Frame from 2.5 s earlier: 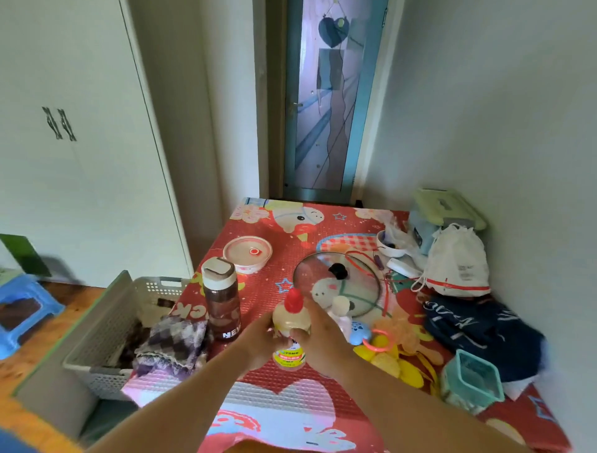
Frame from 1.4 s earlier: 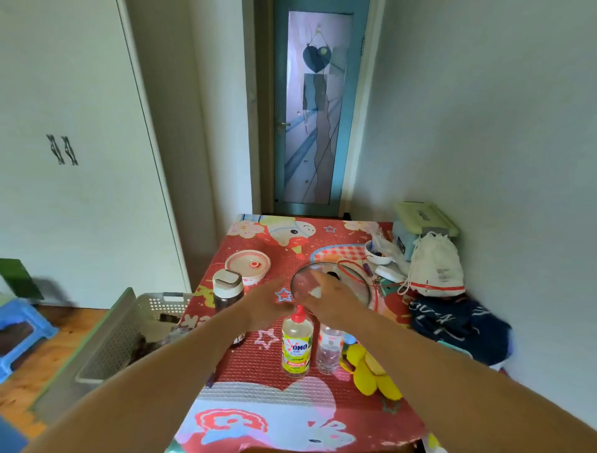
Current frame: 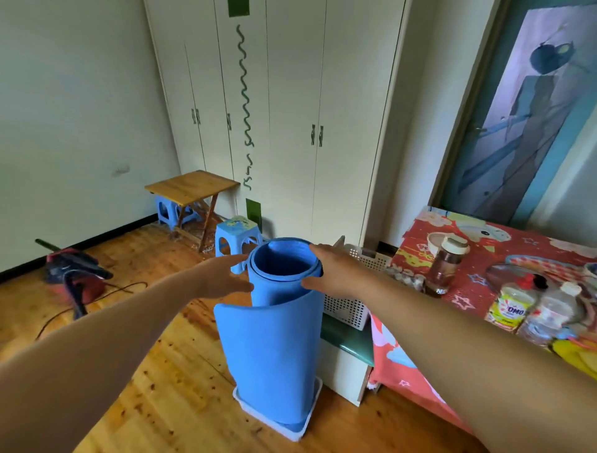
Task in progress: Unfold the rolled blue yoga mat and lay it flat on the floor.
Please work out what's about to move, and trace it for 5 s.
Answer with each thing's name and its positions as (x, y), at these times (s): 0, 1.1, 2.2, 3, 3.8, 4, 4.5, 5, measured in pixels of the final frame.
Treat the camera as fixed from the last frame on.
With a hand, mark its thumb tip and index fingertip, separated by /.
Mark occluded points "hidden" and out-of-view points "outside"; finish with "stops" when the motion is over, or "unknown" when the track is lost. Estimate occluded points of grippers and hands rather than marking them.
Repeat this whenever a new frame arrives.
blue yoga mat: (275, 341) (279, 336) (277, 324) (326, 319) outside outside outside outside
left hand: (253, 287)/(245, 253) (271, 286)/(274, 265) (263, 259)/(268, 250) (341, 243)/(344, 239) (416, 414)/(409, 342) (436, 399)/(443, 370) outside outside
right hand: (301, 280)/(309, 255) (290, 294)/(295, 264) (286, 263)/(289, 253) (376, 273)/(389, 256) outside outside outside outside

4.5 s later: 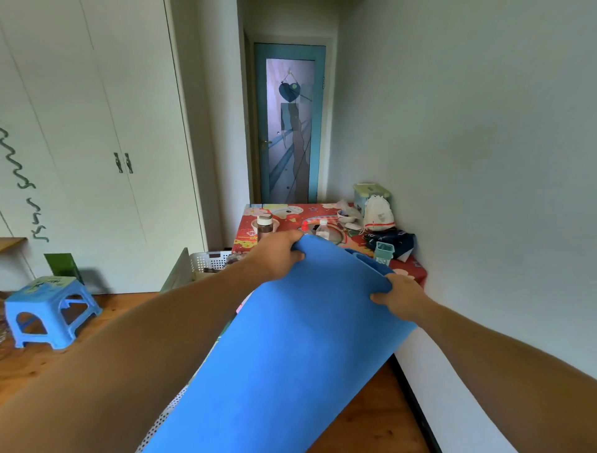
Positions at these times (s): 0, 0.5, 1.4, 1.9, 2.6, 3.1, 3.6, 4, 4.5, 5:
blue yoga mat: (289, 350) (330, 358) (330, 369) (306, 380) (265, 420) outside hidden hidden hidden hidden
left hand: (302, 252)/(303, 247) (339, 267)/(337, 261) (333, 286)/(334, 282) (224, 316)/(224, 308) (230, 327)/(234, 316) (259, 363)/(256, 351) (331, 429)/(324, 412) outside outside outside
right hand: (371, 295)/(380, 290) (352, 265)/(355, 260) (338, 291)/(341, 273) (367, 292)/(374, 286) (362, 333)/(372, 332) (423, 375)/(431, 369) outside outside outside unknown

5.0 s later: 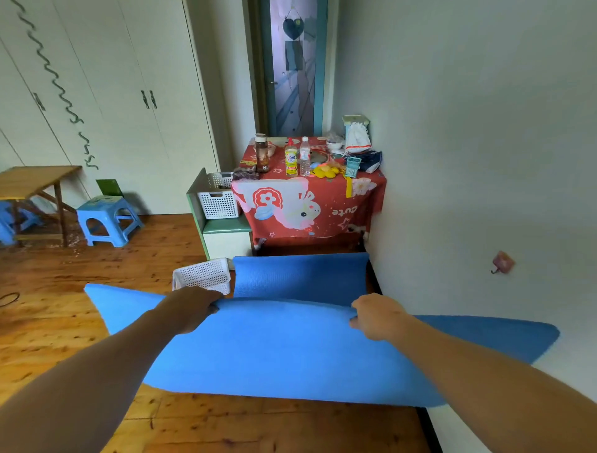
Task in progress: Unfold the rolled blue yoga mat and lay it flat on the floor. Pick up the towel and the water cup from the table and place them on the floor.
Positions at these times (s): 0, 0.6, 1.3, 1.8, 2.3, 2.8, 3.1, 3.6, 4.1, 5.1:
blue yoga mat: (298, 341) (256, 363) (278, 413) (326, 311) stops
left hand: (218, 300)/(224, 295) (182, 374)/(193, 365) outside outside outside/(210, 427) (201, 391)/(213, 324) (216, 372)/(230, 302) (34, 407)/(66, 318) outside outside/(4, 199)
right hand: (354, 316)/(364, 321) (334, 384)/(340, 388) outside outside outside/(330, 443) (317, 387)/(348, 332) (333, 374)/(357, 321) (189, 391)/(246, 320) outside/(13, 345) (49, 224)/(109, 202)

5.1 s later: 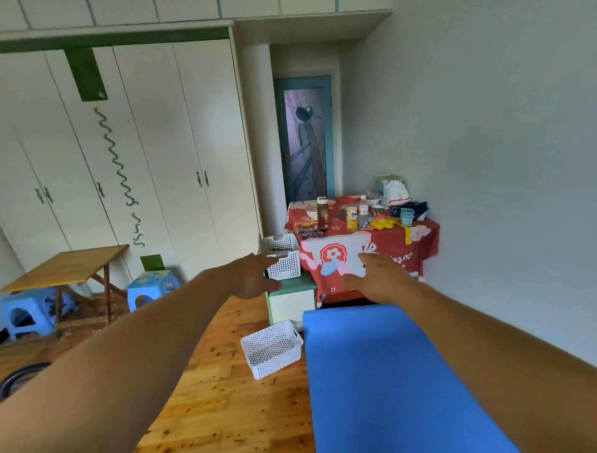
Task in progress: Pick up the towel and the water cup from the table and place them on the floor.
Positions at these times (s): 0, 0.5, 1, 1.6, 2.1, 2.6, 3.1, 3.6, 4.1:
left hand: (282, 283)/(280, 258) (269, 240)/(269, 225) (268, 219)/(269, 210) (304, 208)/(302, 202) (306, 221)/(303, 216) (304, 219)/(303, 214) (310, 233)/(307, 225) (309, 237)/(310, 231) (304, 227)/(304, 222)
right hand: (340, 272)/(359, 252) (309, 241)/(325, 227) (298, 214)/(313, 205) (321, 200)/(332, 192) (323, 208)/(332, 202) (320, 204)/(330, 197) (316, 205)/(323, 194) (317, 205)/(323, 196) (313, 203)/(319, 192)

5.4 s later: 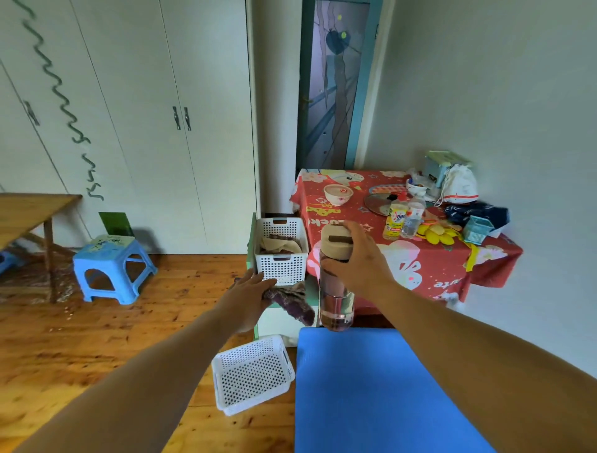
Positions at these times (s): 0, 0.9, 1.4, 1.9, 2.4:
purple checkered towel: (289, 302) outside outside outside outside
clear water cup with cream lid: (337, 278) (260, 427) outside outside outside
left hand: (274, 295)/(274, 273) outside/(197, 432) outside outside outside
right hand: (324, 259)/(341, 221) (242, 415)/(265, 367) outside/(270, 433) outside/(267, 448) outside

